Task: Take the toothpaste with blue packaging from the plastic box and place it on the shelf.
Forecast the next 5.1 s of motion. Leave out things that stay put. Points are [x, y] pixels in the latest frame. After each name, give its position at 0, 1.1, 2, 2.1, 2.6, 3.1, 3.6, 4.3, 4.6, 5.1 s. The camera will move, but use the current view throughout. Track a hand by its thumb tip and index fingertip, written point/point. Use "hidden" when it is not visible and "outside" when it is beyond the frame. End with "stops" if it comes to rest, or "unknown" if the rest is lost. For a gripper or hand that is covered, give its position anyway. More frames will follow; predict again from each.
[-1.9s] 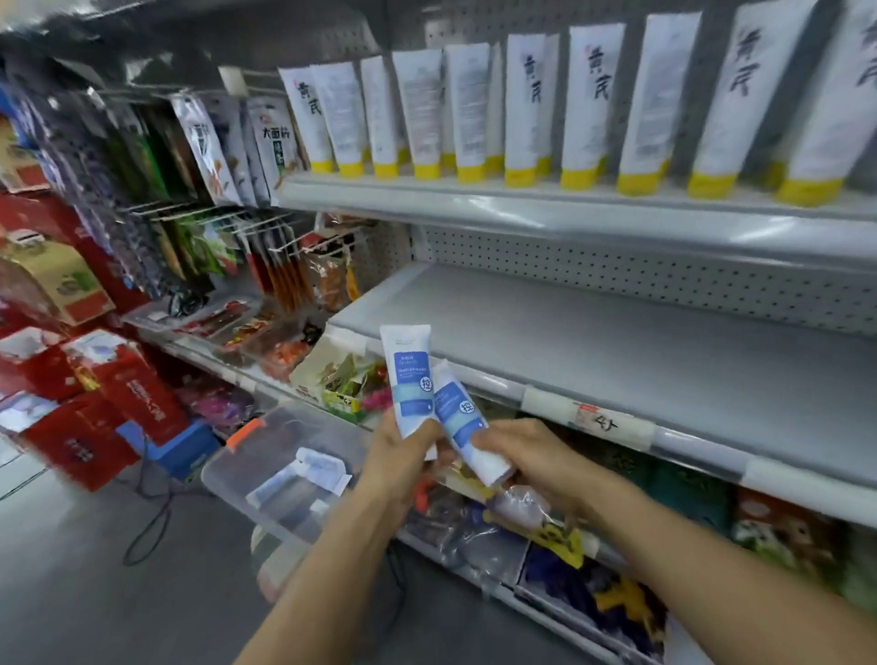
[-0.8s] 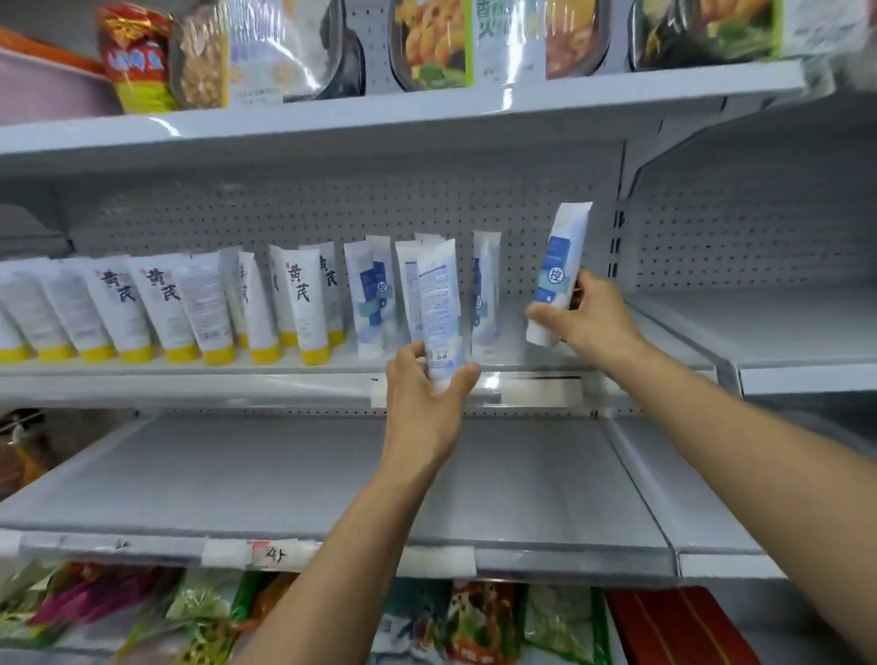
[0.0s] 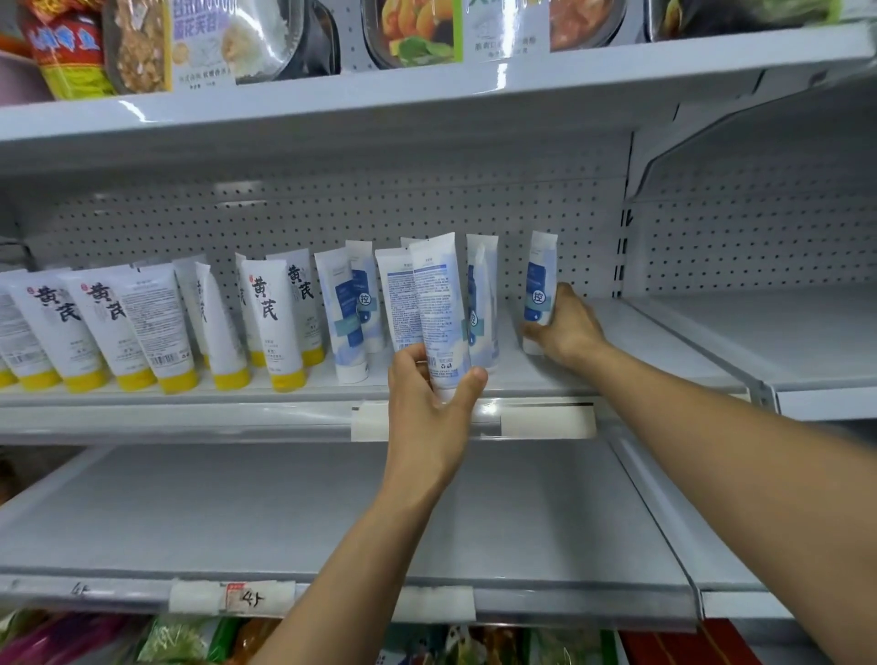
blue and white toothpaste tube: [540, 291] hidden [540, 350] stops
blue and white toothpaste tube: [441, 313] [559, 296] stops
left hand: [482, 365]/[443, 345] [499, 378]/[488, 368] [461, 434]/[454, 425] [434, 474]/[427, 463] outside/[51, 658] outside outside outside outside outside
right hand: [522, 324]/[544, 300] [540, 341]/[540, 298] [571, 403]/[560, 377] [535, 446]/[523, 421] [123, 631]/[128, 606] outside outside outside outside outside

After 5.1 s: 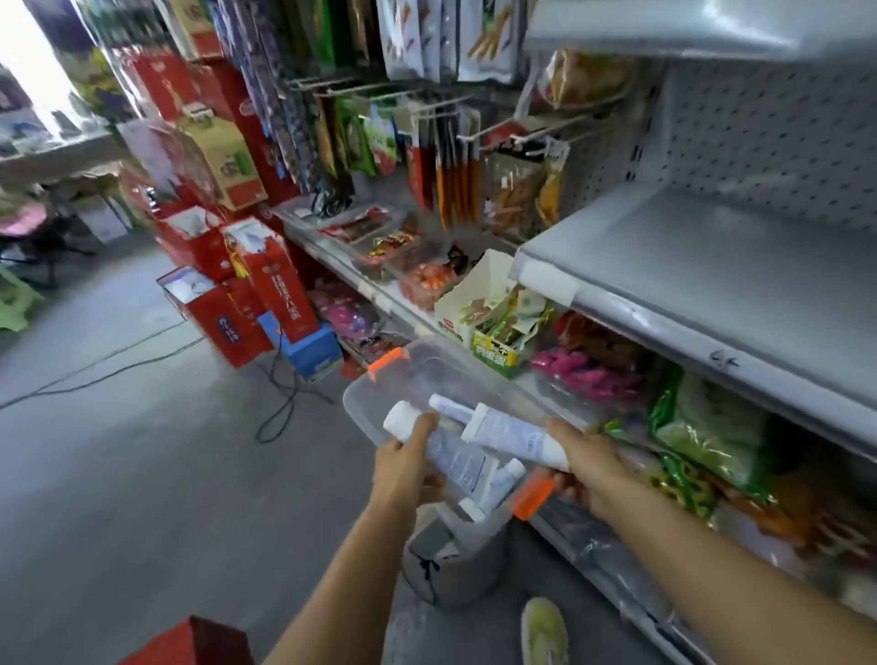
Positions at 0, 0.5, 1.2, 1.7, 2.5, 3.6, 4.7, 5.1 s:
blue and white toothpaste tube: [515, 436] outside hidden hidden hidden hidden hidden hidden
blue and white toothpaste tube: [445, 450] [735, 505] hidden hidden hidden hidden hidden hidden
left hand: [440, 417]/[438, 443] [688, 494]/[685, 507] unknown
right hand: [548, 424]/[545, 456] outside unknown

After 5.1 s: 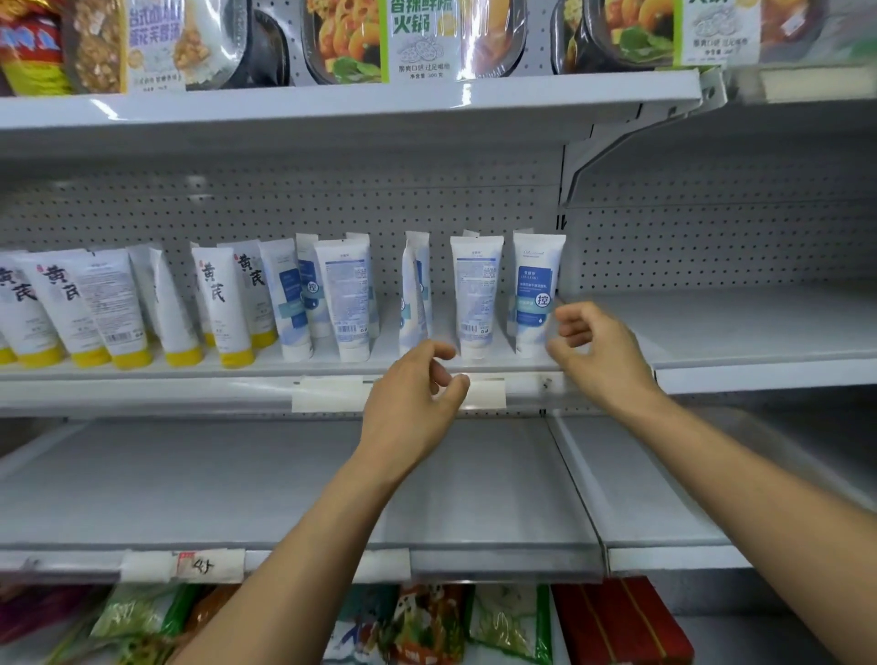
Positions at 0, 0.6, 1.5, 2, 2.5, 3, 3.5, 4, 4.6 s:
blue and white toothpaste tube: outside outside outside outside outside outside outside [65, 548] [568, 374]
blue and white toothpaste tube: hidden outside outside outside outside outside outside outside [459, 497]
left hand: [462, 372]/[456, 353] [161, 611]/[162, 586] outside outside outside outside outside [41, 617]/[57, 608] [476, 436]/[468, 438]
right hand: [548, 341]/[553, 316] [230, 574]/[230, 546] outside outside outside outside outside outside/[44, 584] [530, 416]/[543, 392]

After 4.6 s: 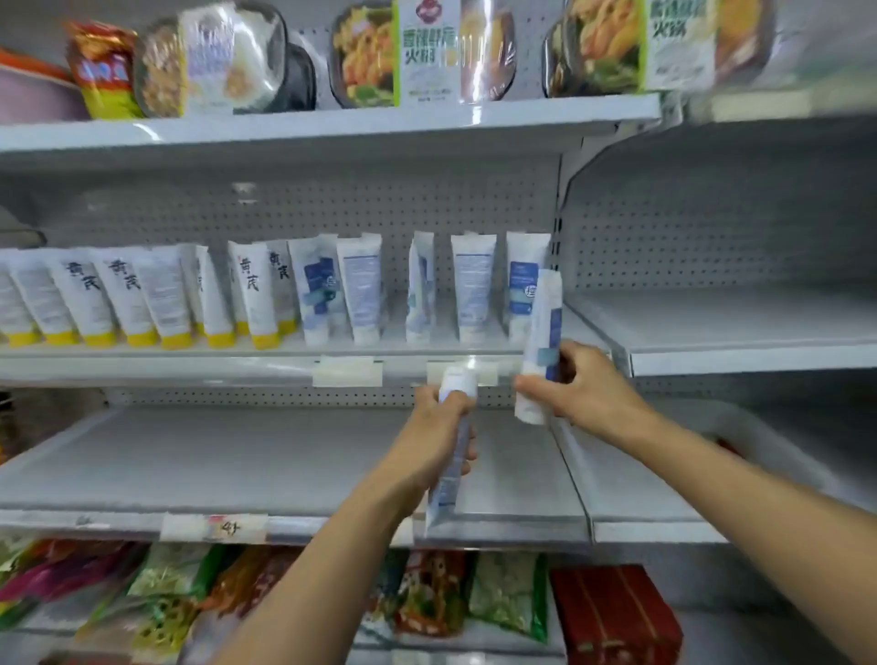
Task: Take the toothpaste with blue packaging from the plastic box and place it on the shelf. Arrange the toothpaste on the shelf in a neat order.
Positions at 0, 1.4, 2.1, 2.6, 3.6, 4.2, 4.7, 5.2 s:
blue and white toothpaste tube: hidden [518, 231] [518, 231] [518, 231] [518, 231] [518, 231] [512, 247] [514, 250]
blue and white toothpaste tube: [541, 346] [570, 275] [570, 275] [570, 275] [570, 275] [570, 275] [556, 255] [554, 256]
blue and white toothpaste tube: [451, 446] [519, 349] [552, 340] [591, 279] [584, 285] stops
left hand: [467, 397]/[461, 401] [548, 358]/[519, 349] [506, 286]/[507, 304] [518, 317]/[521, 321] [511, 249]/[515, 256] [526, 209]/[511, 222] [520, 243]/[508, 244] [521, 241]/[514, 243]
right hand: [511, 381]/[524, 364] [580, 311]/[561, 266] [565, 355]/[560, 330] [570, 310]/[571, 290] [617, 238]/[615, 227] [584, 243]/[554, 221] [560, 249]/[564, 244] [557, 247]/[561, 243]

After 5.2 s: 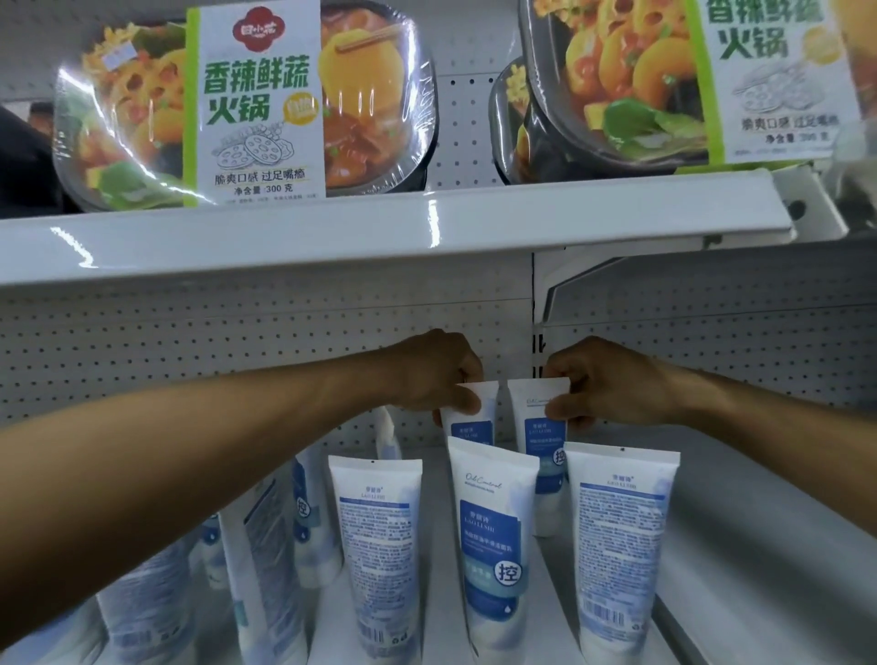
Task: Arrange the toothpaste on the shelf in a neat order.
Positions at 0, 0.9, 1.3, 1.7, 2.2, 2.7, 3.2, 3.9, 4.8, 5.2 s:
blue and white toothpaste tube: [386, 435] [386, 435] [386, 435] [386, 435] [402, 438] [411, 438] [413, 438] [416, 438] stops
blue and white toothpaste tube: [471, 422] [475, 423] [472, 424] [469, 419] [467, 424] [468, 426] [467, 427] [454, 447] stops
blue and white toothpaste tube: [312, 514] [312, 514] [312, 514] [312, 514] [312, 514] [312, 514] [312, 514] [305, 490] [351, 456] [352, 456]
left hand: [482, 402]/[471, 399] [480, 414]/[477, 400] [476, 400]/[478, 379] [354, 446]/[405, 436] [403, 421]/[403, 409] [408, 416]/[410, 407] [411, 416]/[415, 407] [296, 462]/[331, 445] [346, 429]/[354, 415] [350, 426]/[358, 411]
right hand: [544, 410]/[550, 405] [535, 406]/[539, 401] [530, 397]/[528, 382] [476, 390]/[462, 369] [454, 423]/[469, 415] [453, 420]/[466, 412] [455, 422]/[462, 411] [386, 424]/[403, 416] [377, 428]/[398, 425] [377, 431]/[389, 421]

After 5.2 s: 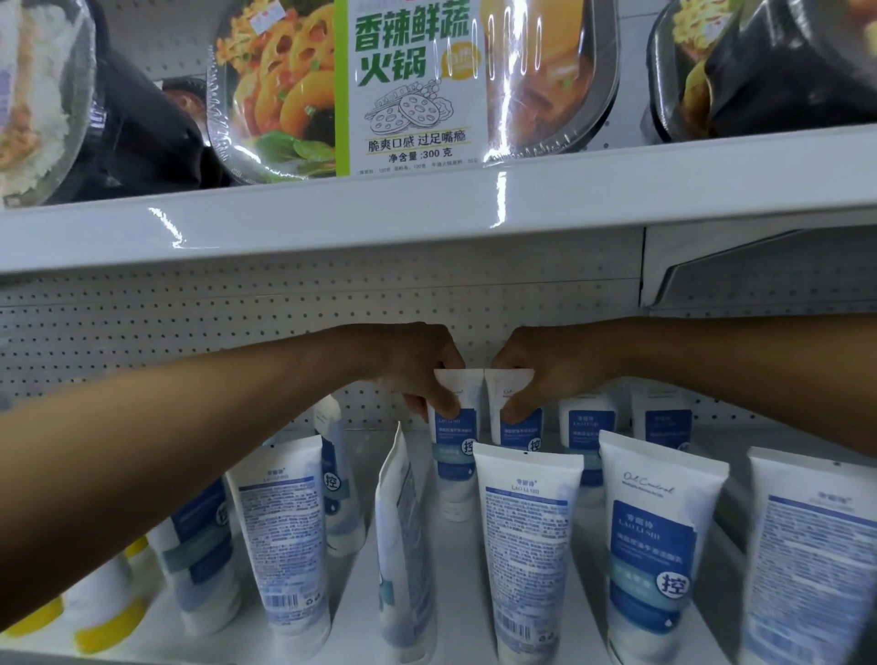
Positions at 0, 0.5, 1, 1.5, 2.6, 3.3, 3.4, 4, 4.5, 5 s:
blue and white toothpaste tube: [656, 546] [656, 546] [656, 546] [656, 546] [662, 566] [675, 574] stops
blue and white toothpaste tube: [811, 562] [811, 562] [811, 562] [811, 562] [820, 577] [808, 585] stops
blue and white toothpaste tube: [456, 439] [457, 441] [455, 465] stops
left hand: [459, 410]/[462, 394] [459, 419]/[468, 397] [488, 349]/[487, 338] [695, 478]/[691, 428] [706, 537]/[686, 510] [715, 541]/[712, 520] [715, 540]/[713, 514] [711, 390]/[661, 353] [334, 459]/[446, 471] [403, 490]/[421, 464]
right hand: [491, 416]/[504, 407] [498, 419]/[507, 402] [546, 356]/[529, 336] [729, 369]/[697, 390] [810, 512]/[812, 500] [809, 559]/[770, 526] [809, 559]/[770, 526] [835, 474]/[743, 435] [516, 498]/[459, 467] [500, 459]/[465, 487]

